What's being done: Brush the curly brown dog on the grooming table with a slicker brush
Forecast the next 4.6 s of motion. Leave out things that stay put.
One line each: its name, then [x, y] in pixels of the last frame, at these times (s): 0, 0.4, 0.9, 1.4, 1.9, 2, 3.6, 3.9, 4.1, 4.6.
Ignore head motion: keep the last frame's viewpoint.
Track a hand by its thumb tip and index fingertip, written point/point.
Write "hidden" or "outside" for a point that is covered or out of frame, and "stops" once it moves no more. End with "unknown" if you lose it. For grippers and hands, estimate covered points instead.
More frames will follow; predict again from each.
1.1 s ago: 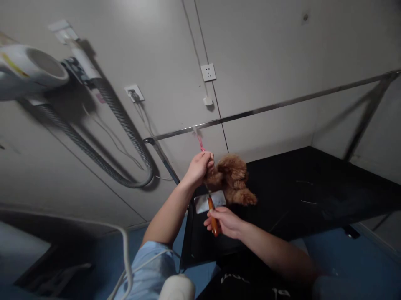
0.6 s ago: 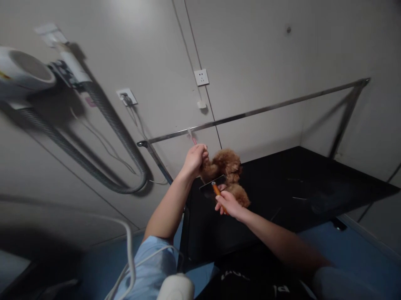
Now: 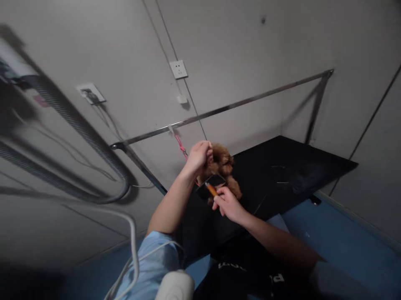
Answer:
slicker brush with orange handle: [211, 189] [223, 180] [202, 181] [209, 185] [220, 202] [216, 192] [241, 162] [236, 167] [230, 169] [254, 161]
curly brown dog: [221, 169] [227, 166] [216, 169] [207, 167] [215, 169] [216, 167] hidden hidden [215, 164] [216, 165]
left hand: [211, 145]/[209, 148] [220, 145]/[217, 148] [192, 150]/[191, 157] [178, 152]/[177, 158] [203, 139]/[200, 142] [206, 137]/[201, 140] unknown
right hand: [215, 198]/[218, 197] [221, 193]/[222, 196] [213, 187]/[214, 195] [215, 187]/[214, 188] [223, 201]/[223, 199] [221, 198]/[221, 196] [232, 168]/[237, 174] [230, 176]/[236, 181] [226, 181]/[233, 188] [236, 171]/[236, 177]

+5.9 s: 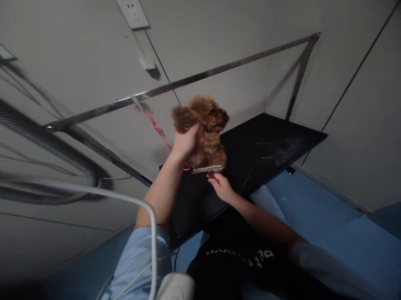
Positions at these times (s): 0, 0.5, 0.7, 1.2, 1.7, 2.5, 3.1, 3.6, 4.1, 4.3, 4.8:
slicker brush with orange handle: [209, 172] [208, 171] [211, 186] [205, 170] [210, 188] [219, 182] [215, 171] [222, 178] [201, 175] [214, 172] [218, 175]
curly brown dog: [206, 137] [203, 135] [202, 136] [198, 131] [201, 136] [199, 137] [196, 138] [194, 140] [189, 139] [188, 139] [192, 138]
left hand: [201, 120]/[198, 131] [196, 115]/[194, 125] [192, 113]/[192, 123] [189, 112]/[189, 119] [190, 111]/[191, 117] [175, 117]/[173, 130] [173, 123]/[170, 133] [168, 123]/[166, 132] [171, 121]/[162, 129] [169, 118]/[159, 127] [172, 110]/[160, 115]
right hand: [211, 182]/[210, 184] [206, 181]/[207, 183] [205, 185]/[207, 191] [201, 182]/[202, 186] [205, 187]/[206, 192] [219, 185]/[219, 191] [222, 176]/[221, 181] [222, 181]/[221, 186] [214, 176]/[212, 176] [220, 176]/[216, 178] [219, 177]/[215, 178]

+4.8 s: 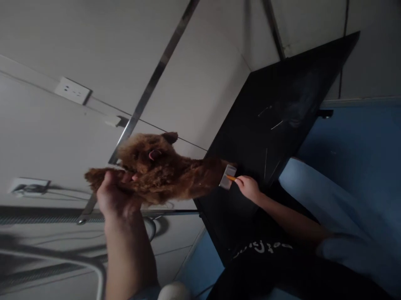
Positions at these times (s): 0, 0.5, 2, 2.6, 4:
slicker brush with orange handle: [229, 177] [204, 189] [223, 201] [227, 196] [225, 175]
curly brown dog: [166, 173] [165, 171] [167, 182] [163, 183] hidden
left hand: [118, 169]/[112, 182] [120, 170]/[116, 183] [126, 187]/[124, 199] [123, 187]/[124, 199] unknown
right hand: [230, 180]/[229, 182] [224, 187]/[221, 188] [223, 203]/[230, 209] [226, 201]/[232, 210] [235, 176]/[236, 179]

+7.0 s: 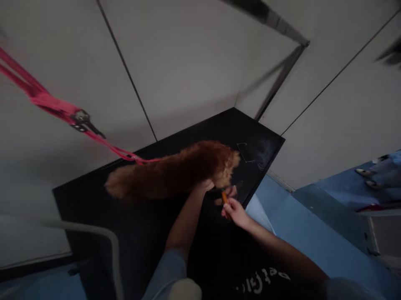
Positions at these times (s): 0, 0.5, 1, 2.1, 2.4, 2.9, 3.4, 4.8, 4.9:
slicker brush with orange handle: [225, 197] [229, 213] [220, 192] [218, 203] [218, 207] [217, 190] [210, 209] [215, 208] [218, 213]
curly brown dog: [179, 172] [189, 170] [203, 175] [213, 178] [211, 180] [213, 174] [209, 179] [175, 186] [177, 186]
left hand: [220, 165]/[226, 164] [201, 172]/[211, 172] [210, 178]/[218, 180] [213, 181]/[222, 186] [216, 182]/[224, 186] [212, 179]/[222, 186] [209, 181]/[218, 186] [195, 223]/[197, 223] [195, 216]/[199, 213]
right hand: [222, 208]/[226, 213] [225, 218]/[228, 222] [213, 209]/[217, 213] unknown

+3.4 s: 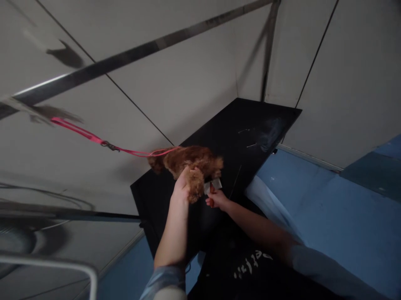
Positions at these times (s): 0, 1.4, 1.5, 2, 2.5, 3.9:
slicker brush with orange handle: [212, 188] [211, 187] [213, 190] [212, 181] [217, 198] [230, 211]
curly brown dog: [188, 163] [178, 173] [180, 173] [186, 171] [186, 172] [196, 164]
left hand: [191, 165]/[195, 167] [197, 198]/[198, 198] [197, 193]/[199, 191] [193, 188]/[200, 181] [208, 182]/[211, 181] [211, 185]/[215, 179]
right hand: [206, 188]/[208, 190] [203, 188]/[211, 196] [205, 193]/[213, 201] [220, 194]/[221, 196] [224, 210]/[227, 217] [233, 227]/[236, 229]

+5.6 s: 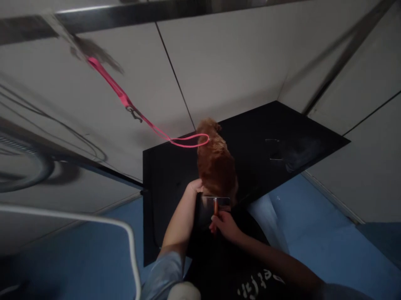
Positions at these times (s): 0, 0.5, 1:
slicker brush with orange handle: [216, 206] [218, 215] [220, 227]
right hand: [211, 214]/[213, 219] [212, 230]/[214, 234] [228, 224]/[229, 235]

